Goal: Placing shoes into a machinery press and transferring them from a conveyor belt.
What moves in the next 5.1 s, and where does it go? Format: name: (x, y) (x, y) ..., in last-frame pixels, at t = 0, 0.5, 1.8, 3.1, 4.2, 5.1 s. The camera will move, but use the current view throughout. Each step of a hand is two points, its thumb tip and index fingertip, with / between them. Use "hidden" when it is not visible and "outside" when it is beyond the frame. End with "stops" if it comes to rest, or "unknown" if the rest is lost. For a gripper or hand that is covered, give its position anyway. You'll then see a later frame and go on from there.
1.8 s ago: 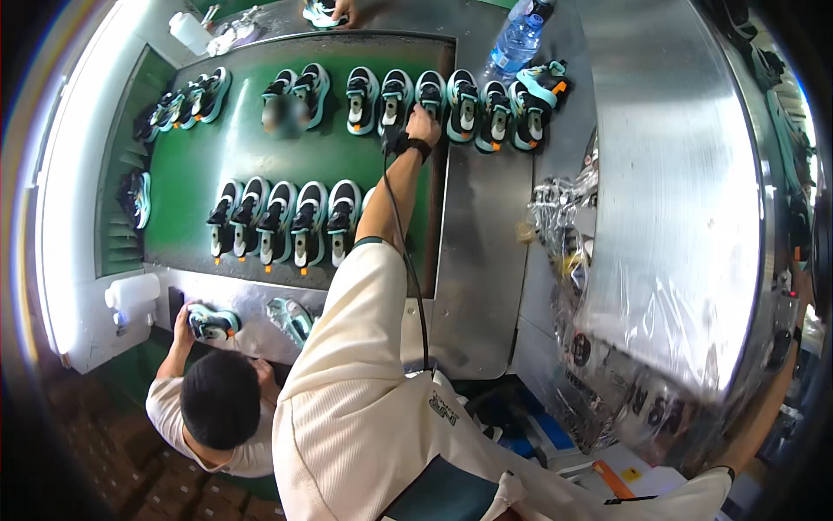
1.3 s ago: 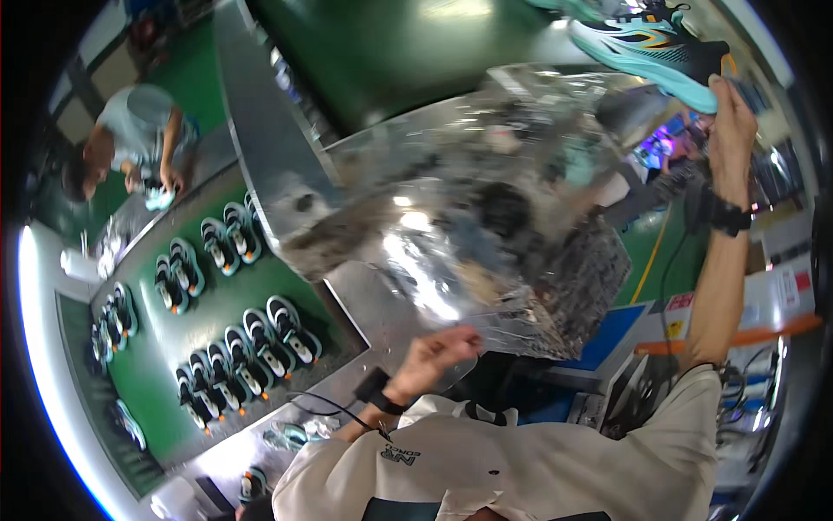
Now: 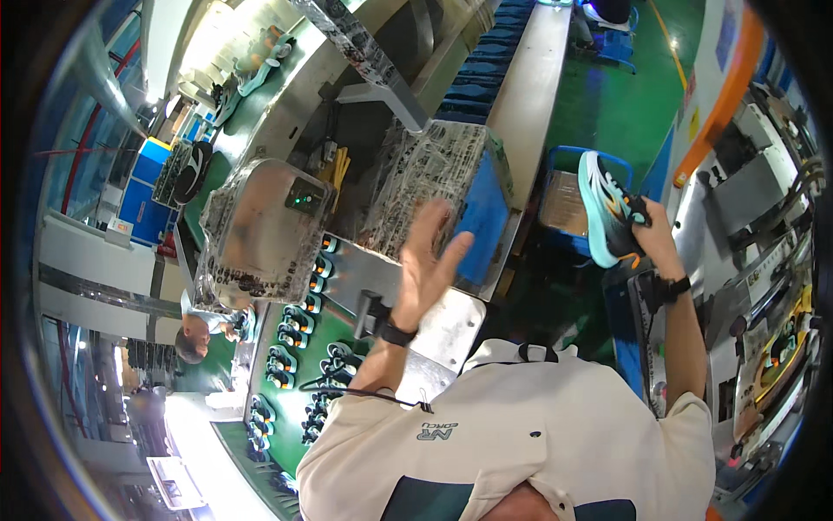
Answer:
black and mint sneaker: (609, 211) (536, 136) hidden hidden (511, 135) (511, 135)
black and mint sneaker: hidden hidden hidden (384, 177) (755, 464) (781, 315)
black and mint sneaker: hidden hidden hidden hidden (783, 315) (671, 257)
left hand: (472, 242)/(450, 208) (433, 231)/(411, 211) (451, 232)/(441, 214) (335, 196)/(425, 173) (775, 331)/(778, 302) (651, 301)/(656, 259)
right hand: (637, 221)/(628, 201) (555, 134)/(545, 123) (211, 155)/(189, 159) (300, 30)/(294, 12) unknown

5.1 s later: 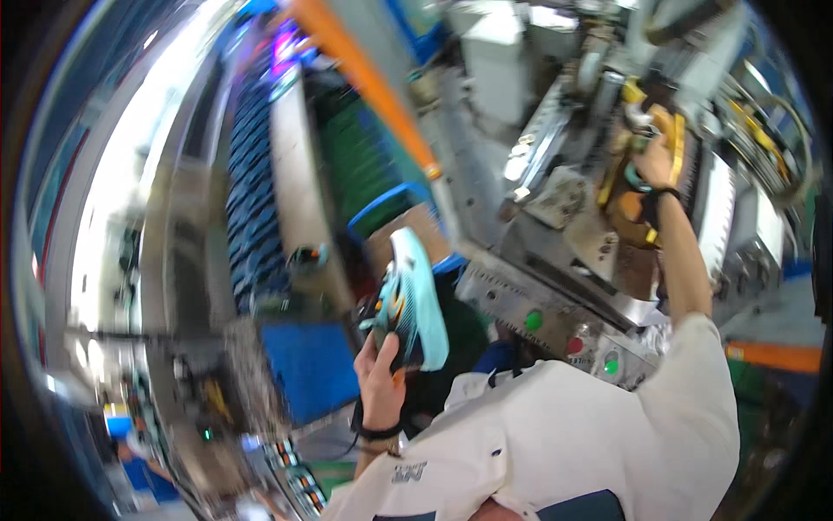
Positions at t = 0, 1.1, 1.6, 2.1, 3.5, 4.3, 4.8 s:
black and mint sneaker: (407, 303) (344, 463) (299, 464) (294, 465) hidden hidden hidden
black and mint sneaker: hidden hidden hidden (130, 379) (293, 200) (298, 210) (275, 249)
black and mint sneaker: hidden hidden (147, 407) (149, 401) (297, 226) (303, 232) (303, 232)
left hand: (412, 357)/(393, 320) (342, 469)/(348, 465) (298, 468)/(304, 466) (300, 458)/(301, 468) (270, 403)/(260, 406) (274, 411)/(267, 416) (258, 344)/(247, 342)
right hand: (635, 153)/(654, 139) (243, 298)/(240, 290) (138, 398)/(130, 390) (140, 389)/(131, 374) (321, 216)/(314, 212) (309, 202)/(303, 205) (273, 235)/(263, 238)

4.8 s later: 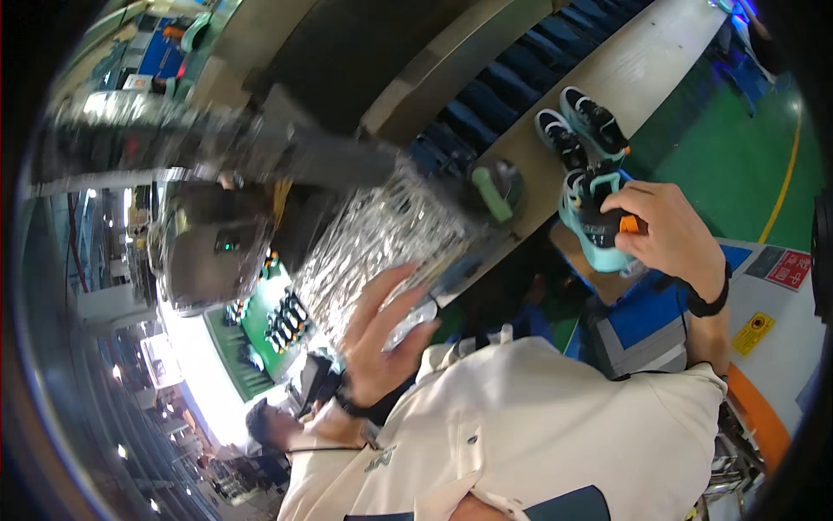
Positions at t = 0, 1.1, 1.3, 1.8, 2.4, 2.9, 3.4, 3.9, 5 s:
black and mint sneaker: (561, 138) (561, 138) (561, 138) (561, 138) (563, 143) (611, 210) (633, 276) (621, 286) (621, 286)
black and mint sneaker: (599, 218) (583, 255) (586, 245) (585, 240) (589, 238) (588, 261) (618, 256) (606, 270) (606, 270)
left hand: (427, 320)/(413, 289) (564, 232)/(569, 220) (566, 226)/(570, 213) (565, 218)/(566, 208) (567, 219)/(570, 209) (583, 268)/(592, 255) (612, 278)/(619, 274) (599, 348)/(609, 329) (287, 344)/(291, 326)
right hand: (628, 232)/(619, 206) (612, 221)/(597, 205) (594, 155)/(578, 138) (566, 127)/(561, 123) (565, 125)/(571, 123) (625, 218)/(619, 196) (627, 293)/(638, 276) (632, 257)/(629, 245) (173, 30)/(159, 23)

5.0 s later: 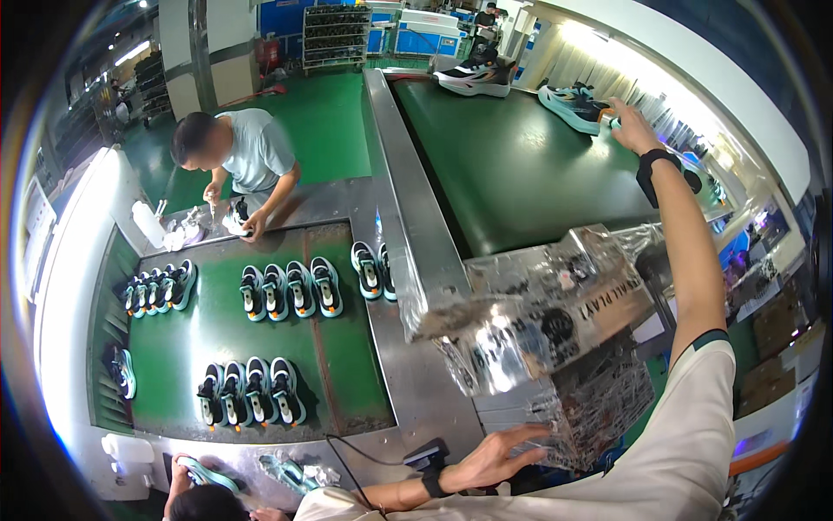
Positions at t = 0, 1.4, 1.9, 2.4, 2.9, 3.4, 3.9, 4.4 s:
black and mint sneaker: (573, 108) (645, 405) (610, 399) (607, 404) (689, 393) (611, 375) (598, 373) (599, 381)
left hand: (541, 453)/(548, 434) (666, 394)/(676, 370) (643, 389)/(647, 382) (650, 380)/(646, 373) (671, 412)/(670, 383) (610, 422)/(603, 399) (616, 421)/(604, 400) (609, 428)/(606, 402)
right hand: (621, 129)/(613, 99) (668, 428)/(674, 422) (633, 436)/(643, 427) (630, 429)/(641, 420) (694, 425)/(701, 415) (616, 392)/(619, 387) (605, 394)/(607, 389) (612, 364)/(613, 353)

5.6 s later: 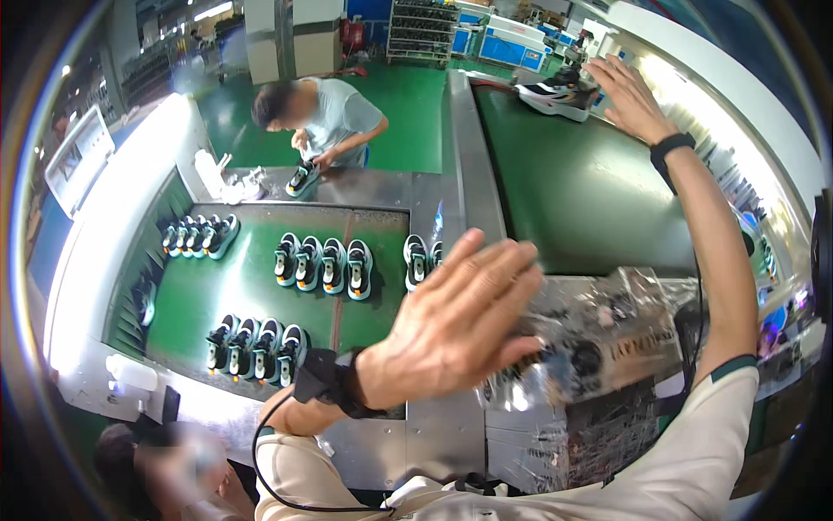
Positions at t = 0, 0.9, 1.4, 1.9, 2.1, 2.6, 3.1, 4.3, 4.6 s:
black and mint sneaker: hidden (782, 269) outside hidden hidden hidden hidden hidden hidden
black and mint sneaker: hidden hidden hidden hidden hidden hidden outside (399, 373) (380, 281)
left hand: (536, 343)/(535, 271) (574, 491)/(611, 387) unknown
right hand: (614, 103)/(587, 66) (768, 304)/(784, 283) unknown

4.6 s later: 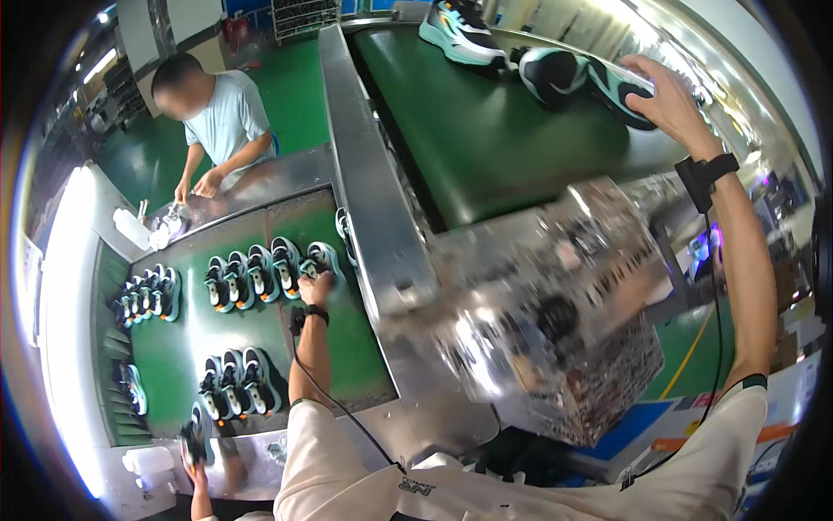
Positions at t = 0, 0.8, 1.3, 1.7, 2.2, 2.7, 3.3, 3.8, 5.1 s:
black and mint sneaker: (462, 35) (516, 9) (641, 453) (643, 508) outside (608, 498) (616, 424) (635, 335) hidden
left hand: (327, 274)/(313, 278) (369, 304)/(354, 293) (638, 427)/(656, 447) (665, 509)/(659, 512) outside (620, 508)/(620, 493) (596, 415)/(614, 384) (587, 420)/(602, 388) (615, 444)/(624, 412)
right hand: (630, 93)/(626, 64) (496, 6)/outside (695, 459)/(705, 438) outside/(679, 514) outside (631, 511)/(636, 498) (635, 429)/(640, 417) (654, 339)/(654, 327) (727, 259)/(743, 231)

